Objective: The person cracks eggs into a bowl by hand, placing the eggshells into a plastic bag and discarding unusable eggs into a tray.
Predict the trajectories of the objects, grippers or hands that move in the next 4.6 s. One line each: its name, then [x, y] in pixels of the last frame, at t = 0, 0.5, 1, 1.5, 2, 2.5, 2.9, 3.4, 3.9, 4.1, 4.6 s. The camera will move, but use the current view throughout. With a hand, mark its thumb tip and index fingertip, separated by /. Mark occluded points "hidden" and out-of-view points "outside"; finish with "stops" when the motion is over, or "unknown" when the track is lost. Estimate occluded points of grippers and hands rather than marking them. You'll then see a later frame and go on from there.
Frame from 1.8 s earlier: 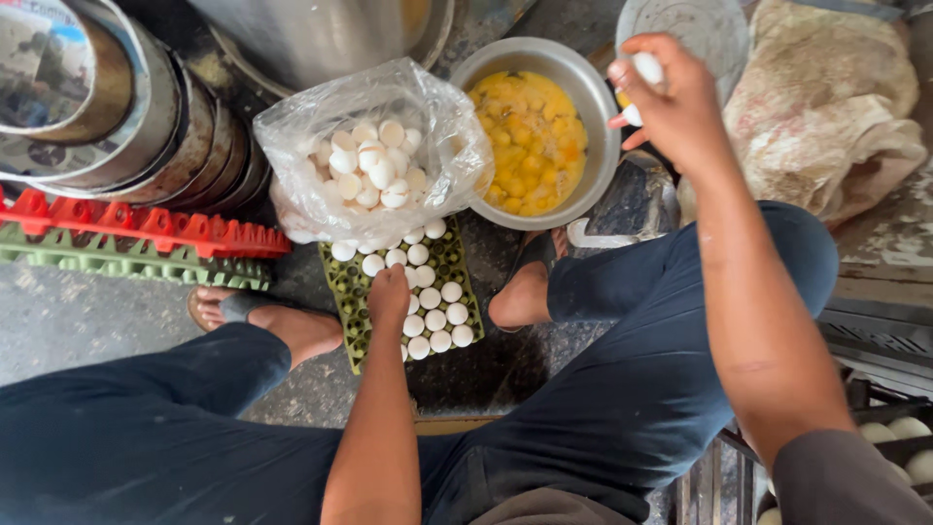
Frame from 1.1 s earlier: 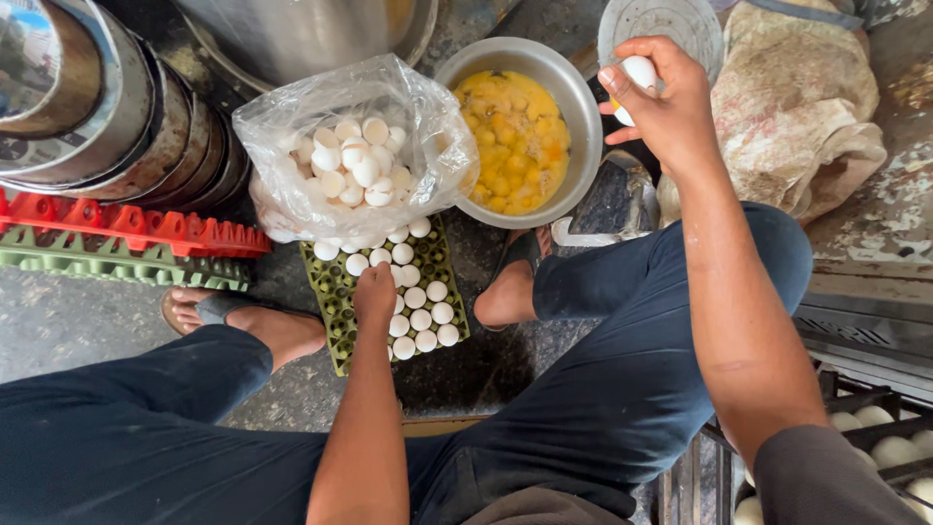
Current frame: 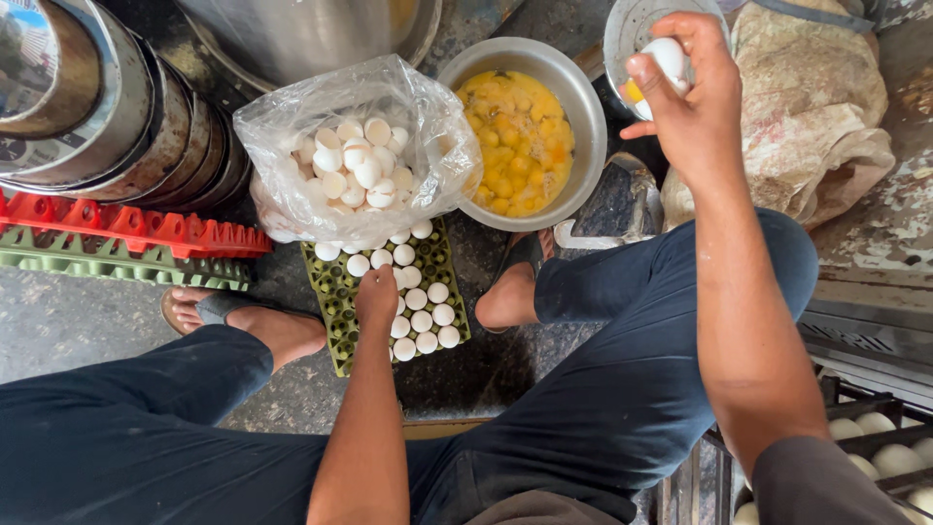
white egg: [657, 73] [667, 62] [638, 83] [629, 95] [631, 91] [631, 89] [642, 86] [630, 98] [645, 94] stops
left hand: [387, 266]/[389, 275] [421, 256]/[415, 259] stops
right hand: [634, 63]/[658, 26] [665, 37]/[671, 17] [618, 69]/[637, 46] [620, 80]/[630, 51] [629, 69]/[638, 36] [625, 68]/[635, 34] [657, 55]/[654, 29] [631, 77]/[635, 38] [660, 59]/[647, 45] [659, 59]/[644, 52] [635, 76]/[626, 59]

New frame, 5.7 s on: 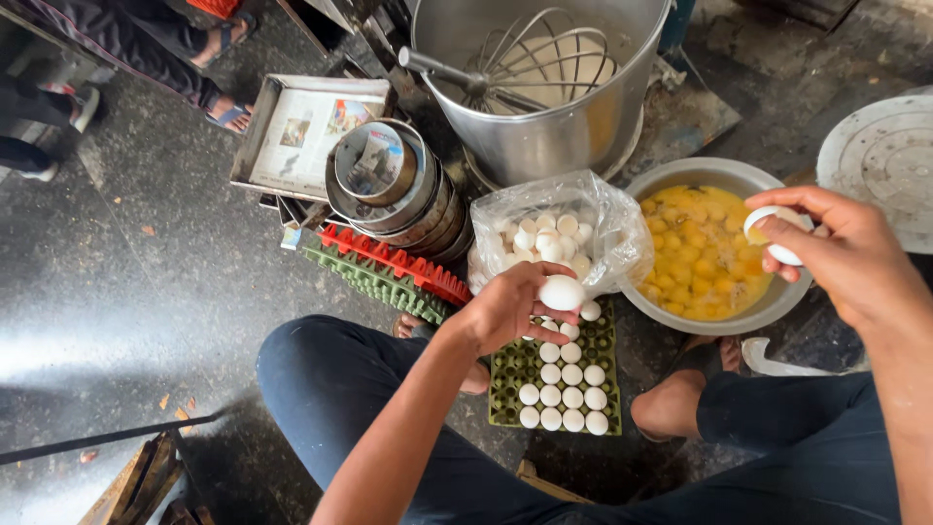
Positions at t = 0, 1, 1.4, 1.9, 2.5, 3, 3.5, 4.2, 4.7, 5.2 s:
white egg: [777, 232] [768, 239] [769, 235] [782, 225] [788, 216] [782, 201] [756, 181] [602, 211] [564, 234] [539, 258]
white egg: [561, 292] [681, 263] [706, 261] [717, 235] [726, 223] [721, 209] [701, 194] [568, 231] [536, 260] [522, 290]
left hand: [540, 275]/[573, 280] [742, 241]/[719, 255] [773, 237]/[743, 248] [791, 239]/[758, 230] [808, 228]/[775, 213] [802, 212]/[766, 193] [779, 192]/[739, 173] [610, 219]/[594, 209] [560, 235]/[557, 241] [525, 238]/[537, 260]
right hand: [765, 227]/[753, 206] [745, 247]/[736, 220] [763, 240]/[756, 214] [770, 228]/[769, 205] [779, 228]/[787, 201] [776, 218]/[784, 209] [776, 230]/[792, 216] [778, 240]/[794, 215] [746, 243]/[758, 237] [724, 259]/[738, 263]

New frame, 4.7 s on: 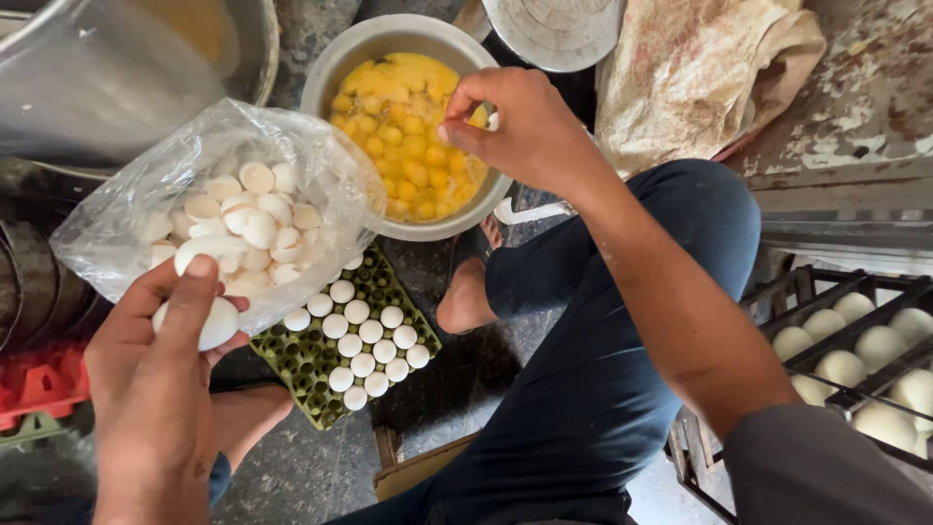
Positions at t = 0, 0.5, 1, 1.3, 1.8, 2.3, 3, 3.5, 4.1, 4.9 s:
white egg: [210, 255] [215, 283] [217, 277] [222, 273] [199, 287] [210, 258] [199, 259] hidden hidden hidden
white egg: [197, 321] [219, 346] [209, 340] [228, 334] [237, 330] [271, 333] [371, 245] [416, 196] stops
left hand: [202, 268]/[214, 262] [163, 277]/[218, 280] [198, 281]/[215, 281] [191, 283]/[224, 281] [167, 290]/[218, 280] [173, 290]/[266, 278] [215, 302]/[267, 251] [331, 330]/[304, 290] [369, 365]/[346, 366] [371, 352]/[351, 344]
right hand: [445, 132]/[453, 118] [434, 163]/[449, 158] [407, 179]/[429, 173] [375, 174]/[385, 181] [344, 157]/[336, 160] [303, 177]/[289, 180] [333, 224]/[327, 250] [390, 212]/[385, 186] [413, 208]/[395, 169] [416, 198]/[408, 175]

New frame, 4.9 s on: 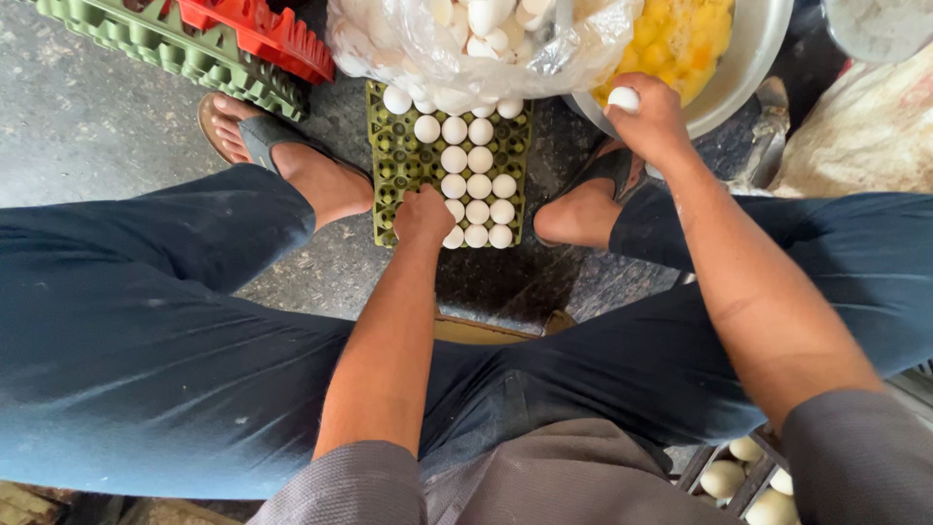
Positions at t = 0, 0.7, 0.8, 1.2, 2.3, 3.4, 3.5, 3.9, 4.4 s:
white egg: [622, 102] [770, 1] [833, 7] [883, 16] outside [895, 9] [826, 18] outside outside
left hand: [443, 215]/[427, 194] [427, 206]/[427, 200] [427, 209]/[426, 202] [430, 221]/[422, 207] [433, 223]/[424, 209] [436, 224]/[427, 211] [437, 225]/[426, 210] [460, 215]/[436, 205] [491, 156]/[491, 167]
right hand: [611, 107]/[622, 78] outside outside outside outside outside outside [733, 16]/outside [488, 194]/[503, 174]

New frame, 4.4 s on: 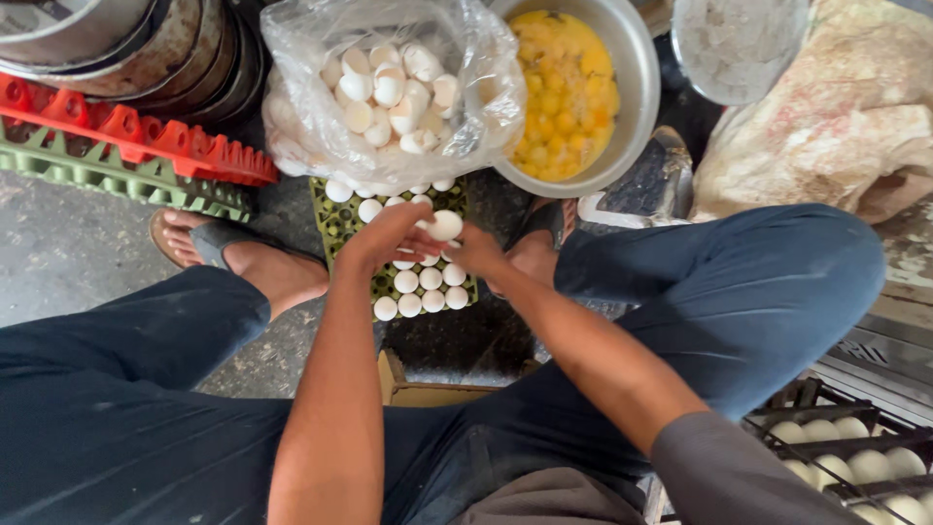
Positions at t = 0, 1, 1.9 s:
white egg: [442, 225] [400, 213] [416, 233]
white egg: [453, 248] [561, 127] [700, 95]
left hand: [433, 216]/[436, 226] [382, 198]/[400, 226] [405, 214]/[406, 249]
right hand: [442, 251]/[453, 231] [556, 138]/[558, 110] [698, 55]/[679, 54]

